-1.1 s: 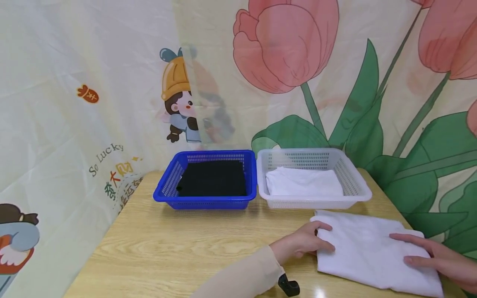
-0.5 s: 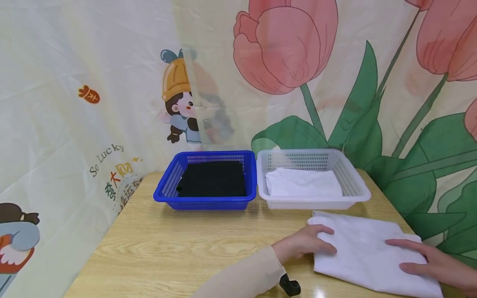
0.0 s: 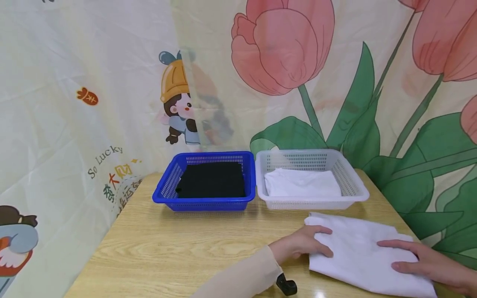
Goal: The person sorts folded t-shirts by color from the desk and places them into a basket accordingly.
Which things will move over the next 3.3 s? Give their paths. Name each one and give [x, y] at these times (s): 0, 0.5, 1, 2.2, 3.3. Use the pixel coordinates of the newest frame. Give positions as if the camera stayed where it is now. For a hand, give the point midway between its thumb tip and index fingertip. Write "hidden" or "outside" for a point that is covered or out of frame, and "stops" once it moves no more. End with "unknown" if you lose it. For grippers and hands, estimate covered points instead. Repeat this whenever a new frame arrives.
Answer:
folded white t-shirt: [364, 253] [349, 249] [342, 238] [312, 168] hidden
left hand: [333, 246] [319, 241] [308, 230] [287, 164] unknown
right hand: [386, 253] [371, 248] [366, 236] [331, 166] unknown

